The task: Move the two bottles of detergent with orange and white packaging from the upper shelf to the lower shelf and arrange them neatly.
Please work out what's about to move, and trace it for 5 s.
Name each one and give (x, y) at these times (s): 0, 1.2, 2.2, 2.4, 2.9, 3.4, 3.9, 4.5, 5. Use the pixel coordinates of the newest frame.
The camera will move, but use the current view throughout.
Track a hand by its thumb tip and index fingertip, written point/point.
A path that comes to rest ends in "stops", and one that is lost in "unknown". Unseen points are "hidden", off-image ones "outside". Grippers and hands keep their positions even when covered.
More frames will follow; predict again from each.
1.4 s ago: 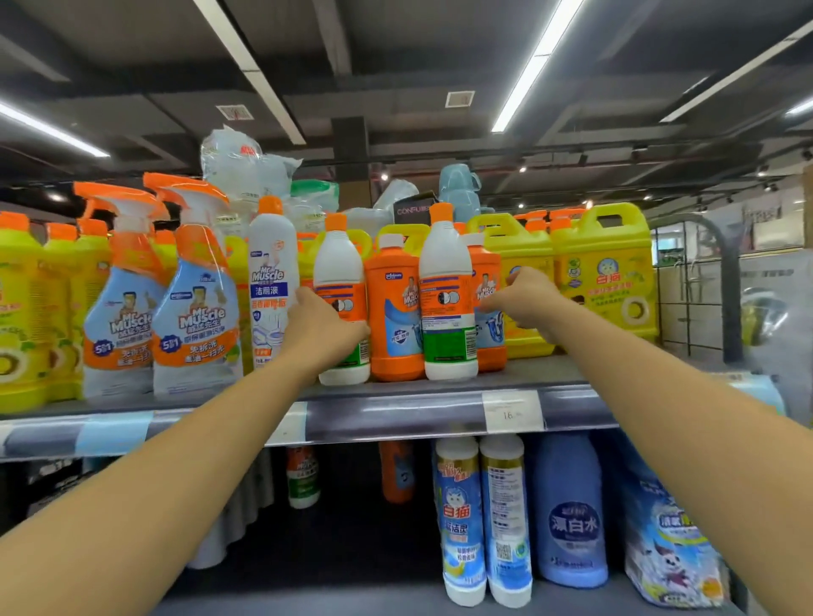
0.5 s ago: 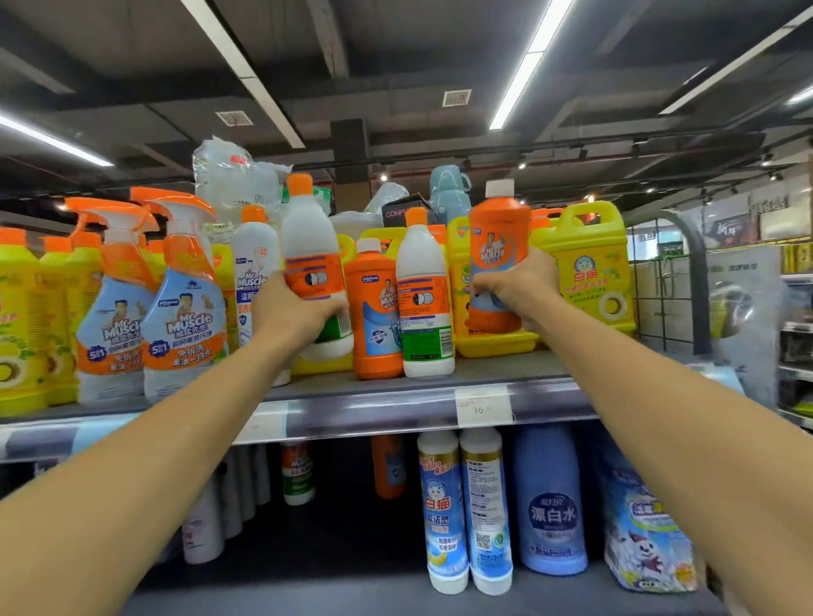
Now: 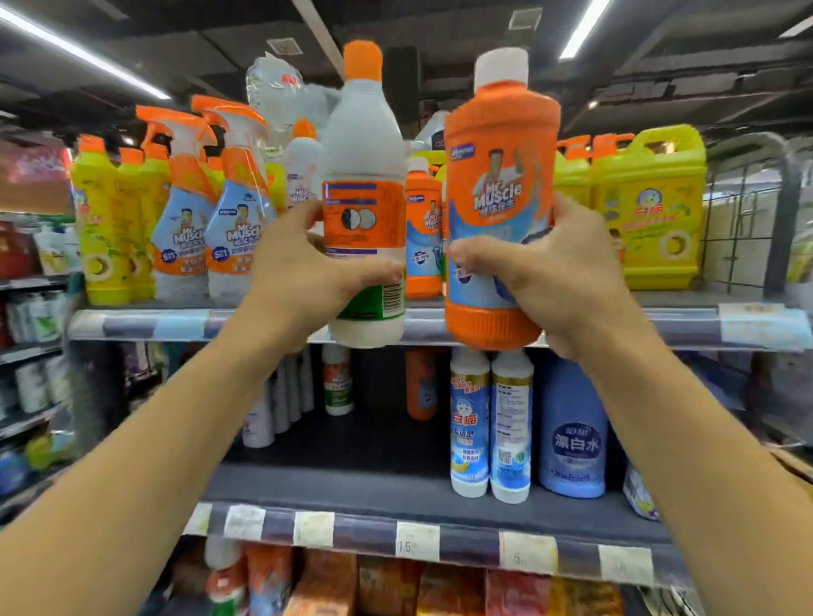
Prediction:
white bottle with orange cap and orange-green label: (363, 203) (289, 470) (295, 391) (296, 389) (305, 387) (311, 385) stops
orange Mr Muscle bottle with white cap: (499, 206) (392, 469) (412, 393) stops
left hand: (402, 268)/(369, 219) (315, 490)/(304, 471) (320, 416)/(308, 391) (324, 413)/(312, 388) (331, 411)/(317, 389) (336, 417)/(320, 391) (337, 419)/(322, 395) (327, 454)/(321, 441) (358, 447)/(357, 431)
right hand: (449, 249)/(477, 211) (364, 470)/(387, 457) (388, 402)/(421, 387) (391, 402)/(424, 389) (372, 450)/(395, 439) (349, 507)/(389, 477) (348, 508)/(387, 474) (352, 513)/(387, 482) (418, 458)/(421, 445)

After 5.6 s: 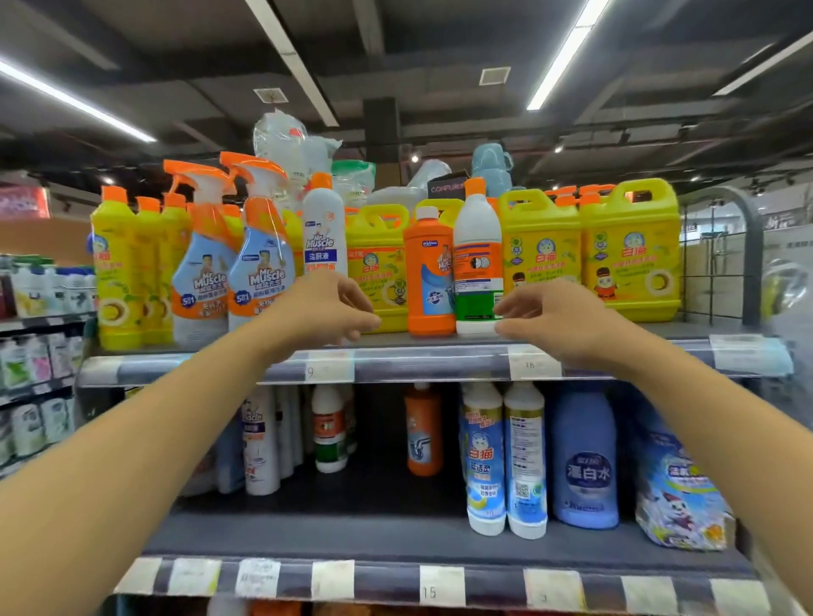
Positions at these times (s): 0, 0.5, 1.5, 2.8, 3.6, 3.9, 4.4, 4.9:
orange Mr Muscle bottle with white cap: (429, 273) (429, 273) (429, 275) (379, 551) (395, 465) (411, 449) (418, 442) (421, 438)
white bottle with orange cap and orange-green label: (478, 260) (478, 260) (478, 261) (576, 510) (479, 551) (457, 537) (468, 533) (468, 560)
left hand: (381, 321)/(374, 315) (368, 283)/(361, 281) (458, 300)/(442, 277) outside/(388, 518) (415, 492)/(393, 459) (434, 474)/(409, 437) (437, 470)/(413, 430) (373, 486)/(364, 492)
right hand: (490, 319)/(491, 310) (491, 283)/(490, 270) (448, 286)/(460, 267) (539, 550)/(548, 498) (446, 584)/(470, 540) (430, 567)/(453, 522) (442, 562)/(464, 523) (441, 602)/(460, 554)

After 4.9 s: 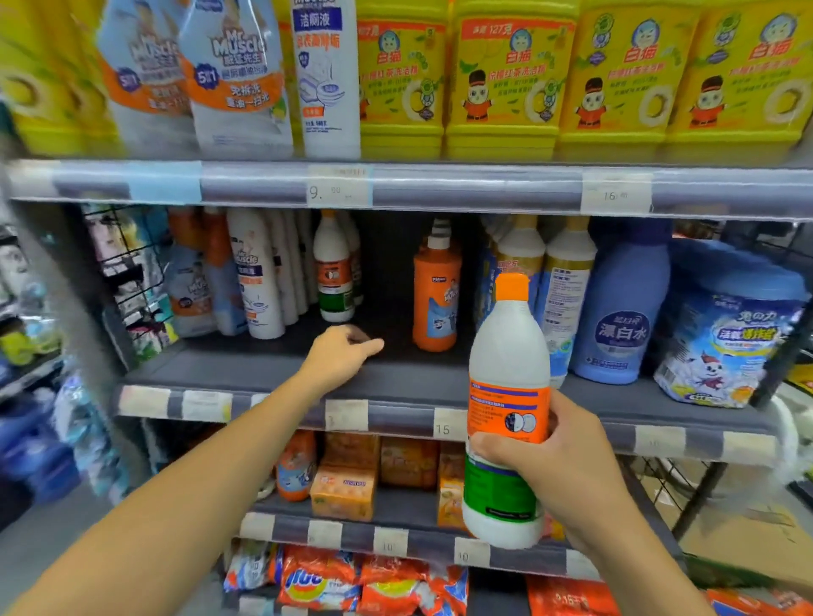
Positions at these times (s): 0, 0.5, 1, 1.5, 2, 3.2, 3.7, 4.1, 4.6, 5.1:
white bottle with orange cap and orange-green label: (508, 413) (367, 385) (316, 288) (321, 283) (321, 279) (317, 286) stops
white bottle with orange cap and orange-green label: (247, 467) (247, 467) (247, 467) (247, 467) (247, 467) (247, 467) (247, 467) (246, 453) (257, 452) (256, 451)
left hand: (382, 339)/(371, 344) (246, 412)/(249, 375) (225, 406)/(245, 353) (228, 404)/(246, 351) (231, 401)/(246, 351) (226, 475)/(230, 434) (204, 585)/(202, 566) (229, 512)/(215, 483) (246, 495)/(229, 468) (251, 466)/(232, 462)
right hand: (473, 451)/(490, 405) (332, 413)/(356, 383) (289, 301)/(308, 292) (295, 296)/(333, 276) (294, 298)/(335, 274) (278, 520)/(293, 471) (248, 560)/(288, 506) (252, 493)/(305, 465) (259, 456)/(290, 458) (254, 454)/(273, 459)

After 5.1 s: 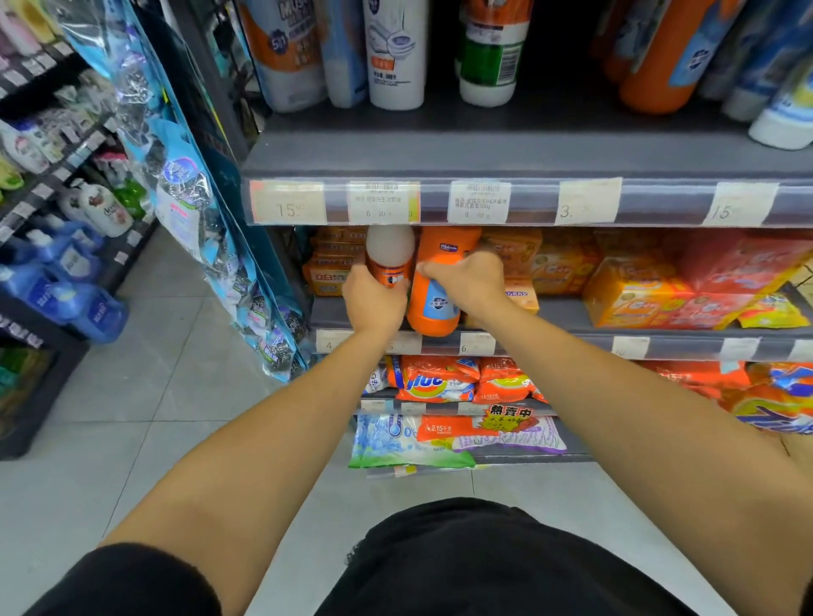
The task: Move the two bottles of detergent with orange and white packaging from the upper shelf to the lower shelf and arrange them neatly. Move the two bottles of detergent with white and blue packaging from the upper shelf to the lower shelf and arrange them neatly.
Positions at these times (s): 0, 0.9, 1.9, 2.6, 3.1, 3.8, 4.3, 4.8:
white bottle with orange cap and orange-green label: (390, 264) (434, 366) outside outside outside outside outside outside
orange Mr Muscle bottle with white cap: (442, 277) (526, 395) outside outside (756, 22) (749, 34) stops
left hand: (405, 277)/(379, 275) (455, 377)/(438, 369) outside (666, 44)/(628, 19) (574, 45)/(539, 10) (536, 85)/(520, 37) (543, 99)/(514, 66) (570, 169)/(536, 130)
right hand: (417, 264)/(439, 267) (496, 383)/(515, 369) outside outside (711, 10)/outside (690, 133)/(729, 125) (700, 165)/(712, 155) (721, 178)/(736, 162)

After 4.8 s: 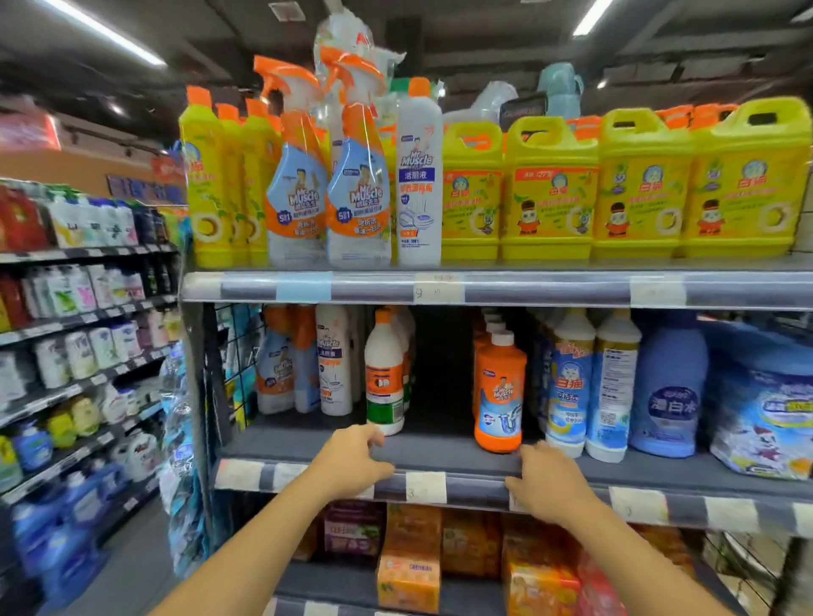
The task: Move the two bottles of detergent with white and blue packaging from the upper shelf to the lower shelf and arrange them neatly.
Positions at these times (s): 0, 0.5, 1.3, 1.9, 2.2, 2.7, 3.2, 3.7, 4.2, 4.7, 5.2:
blue and white spray bottle with orange trigger: (358, 171) (358, 171) (358, 171) (372, 177) (370, 148) (371, 101) (299, 309) outside (182, 554) (207, 467) (228, 431)
white Mr Muscle toilet cleaner bottle with blue label: (418, 175) (418, 175) (418, 175) (422, 179) (437, 162) (508, 124) (507, 322) outside (308, 469) (313, 386) (322, 367)
left hand: (392, 464)/(383, 437) (376, 416)/(365, 390) (372, 206)/(328, 187) (396, 212)/(361, 207) (394, 189)/(369, 185) (405, 144)/(382, 116) (345, 434)/(327, 351) outside (189, 592)/(205, 547) (212, 490)/(226, 465) (237, 450)/(243, 431)
right hand: (502, 473)/(520, 462) (471, 397)/(478, 372) (399, 201)/(419, 196) (396, 208)/(413, 198) (409, 185)/(426, 176) (476, 142)/(480, 129) (474, 352)/(483, 335) outside/(387, 604) (288, 468)/(303, 463) (299, 393)/(312, 384) (313, 375)/(330, 361)

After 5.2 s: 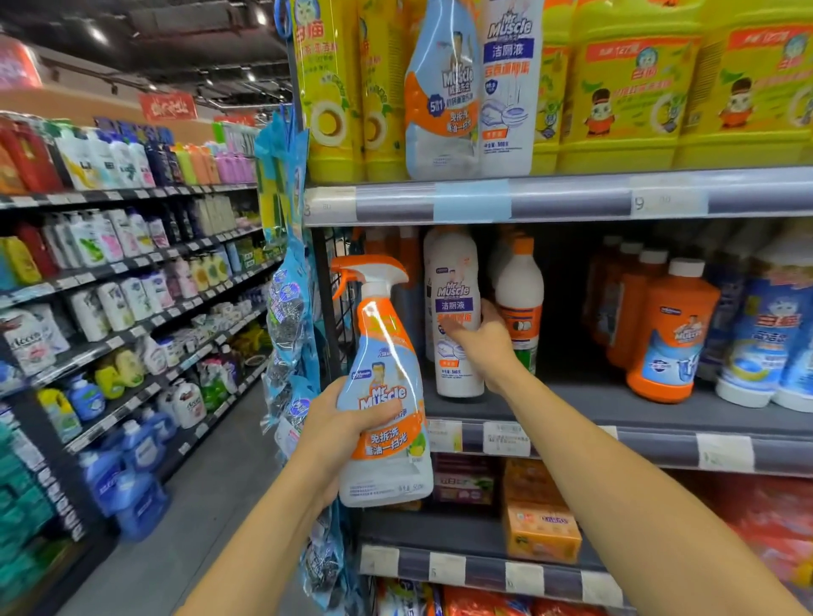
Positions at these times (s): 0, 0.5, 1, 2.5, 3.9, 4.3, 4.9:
blue and white spray bottle with orange trigger: (382, 387) (388, 341) (387, 318) (388, 307) stops
left hand: (402, 409)/(387, 387) (404, 358)/(392, 342) (402, 337)/(383, 320) (410, 354)/(358, 312) (443, 411)/(429, 377) (509, 410)/(481, 357) (506, 175)/(455, 160)
right hand: (442, 321)/(459, 303) (443, 319)/(456, 300) (444, 328)/(458, 305) (456, 363)/(473, 346) (472, 395)/(477, 366) (575, 395)/(554, 345) (615, 174)/(603, 143)

